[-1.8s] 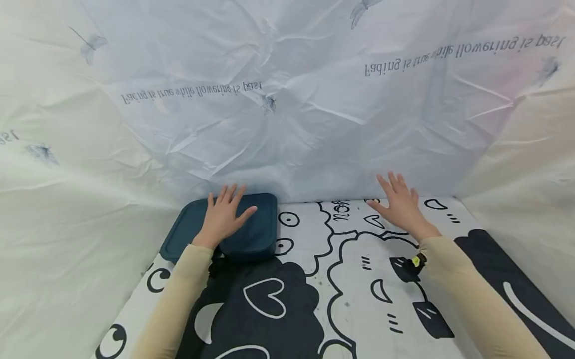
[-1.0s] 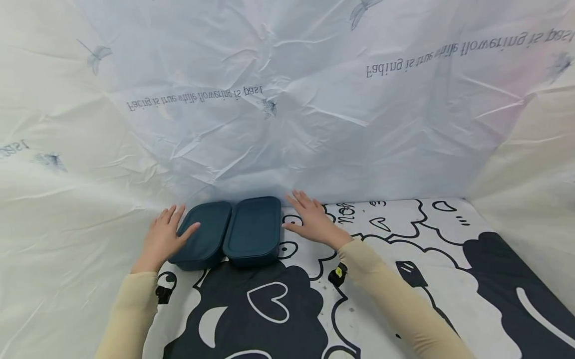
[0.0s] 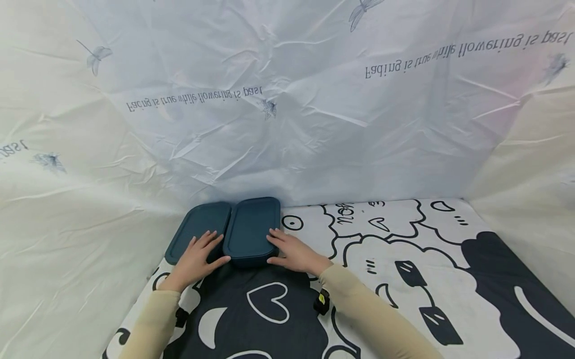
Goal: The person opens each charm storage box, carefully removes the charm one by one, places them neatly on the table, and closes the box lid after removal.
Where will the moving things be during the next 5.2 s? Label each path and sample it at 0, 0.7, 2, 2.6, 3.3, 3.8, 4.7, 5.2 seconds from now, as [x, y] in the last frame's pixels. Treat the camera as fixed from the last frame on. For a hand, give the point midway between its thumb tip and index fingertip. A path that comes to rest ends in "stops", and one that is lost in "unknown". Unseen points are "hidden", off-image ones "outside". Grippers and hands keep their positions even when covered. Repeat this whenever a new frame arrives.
dark teal box lid: [252, 226] [254, 226] [248, 210] [248, 204] [251, 194] [272, 189] [292, 198] [298, 208]
left hand: [224, 251] [225, 251] [216, 217] [218, 206] [229, 195] [243, 186] [261, 184] [267, 184]
right hand: [268, 251] [267, 254] [262, 222] [264, 214] [278, 199] [294, 185] [314, 168] [322, 165]

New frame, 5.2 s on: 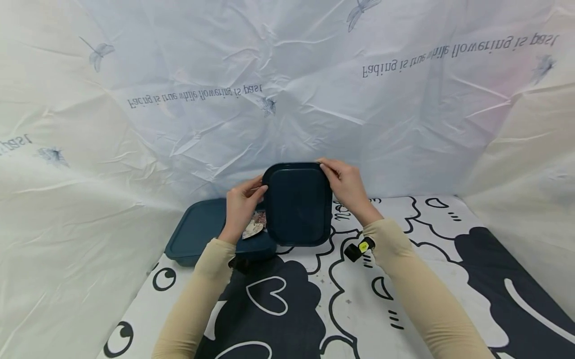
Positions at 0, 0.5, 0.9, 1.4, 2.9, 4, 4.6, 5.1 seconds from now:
dark teal box lid: [297, 203] [301, 203] [300, 196] [305, 205] [311, 231] stops
left hand: [266, 181] [269, 177] [268, 172] [279, 182] [299, 214] [301, 220] [301, 204] [265, 188]
right hand: [320, 162] [327, 164] [327, 189] [332, 197] [336, 224] [335, 226] [335, 215] [312, 207]

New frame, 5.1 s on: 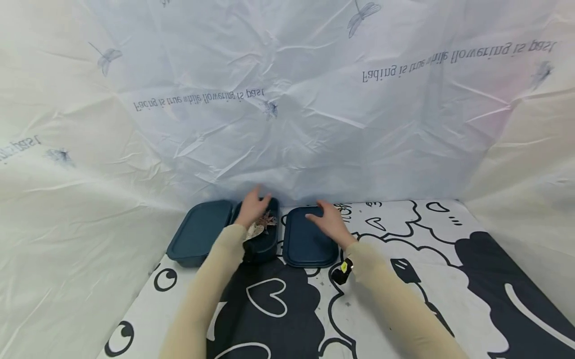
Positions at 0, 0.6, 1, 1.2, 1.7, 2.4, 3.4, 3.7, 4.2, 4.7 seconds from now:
dark teal box lid: [199, 229] [199, 229] [199, 229] [199, 229] [203, 228] [203, 228] [203, 229] [202, 225] [199, 210] [209, 190]
left hand: [266, 189] [184, 202] [158, 227] [161, 236] [170, 243] [170, 244] [170, 241] [168, 231] [164, 213] [171, 185]
right hand: [313, 209] [256, 220] [226, 239] [220, 248] [211, 256] [212, 257] [211, 254] [210, 248] [213, 234] [230, 211]

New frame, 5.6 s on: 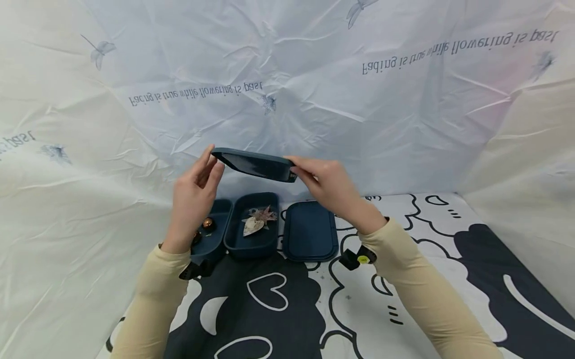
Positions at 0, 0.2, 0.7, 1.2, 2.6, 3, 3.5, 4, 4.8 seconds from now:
dark teal box lid: [254, 165] [263, 169] [278, 208] [294, 261] [305, 308] [305, 309] [304, 308] [299, 287] [299, 287]
dark teal storage box: [210, 229] [210, 229] [210, 229] [210, 229] [210, 229] [210, 229] [210, 229] [210, 229] [195, 224]
left hand: [216, 154] [225, 156] [250, 179] [268, 221] [288, 267] [287, 269] [277, 263] [168, 222] [170, 241]
right hand: [290, 165] [298, 163] [319, 166] [326, 211] [333, 264] [331, 264] [328, 262] [294, 222] [223, 225]

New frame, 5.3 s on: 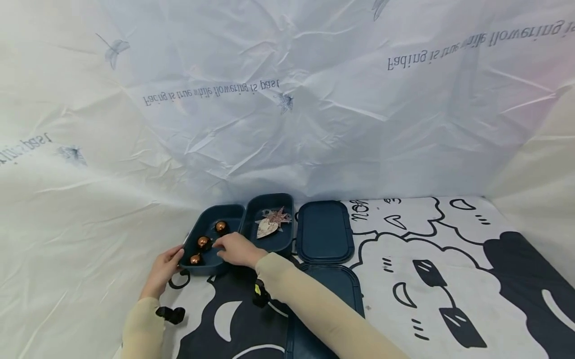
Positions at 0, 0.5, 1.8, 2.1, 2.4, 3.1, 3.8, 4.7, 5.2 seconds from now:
shiny copper ball charm: [196, 259] [196, 259] [196, 258] [197, 242] [209, 224] [265, 194] [334, 183] [372, 208] [373, 215]
right hand: [213, 254] [196, 271] [188, 267] [193, 247] [207, 228] [267, 194] [337, 178] [375, 202] [377, 210]

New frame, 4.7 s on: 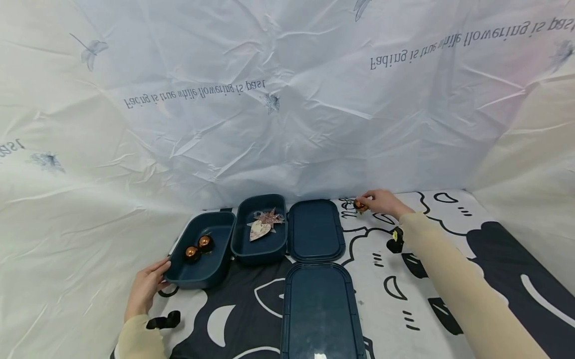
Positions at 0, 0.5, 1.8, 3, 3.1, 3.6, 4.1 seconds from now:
shiny copper ball charm: [360, 204] [362, 212] [355, 216] stops
right hand: [363, 199] [365, 207] [356, 207] [290, 196] [279, 199] [240, 215] [216, 233]

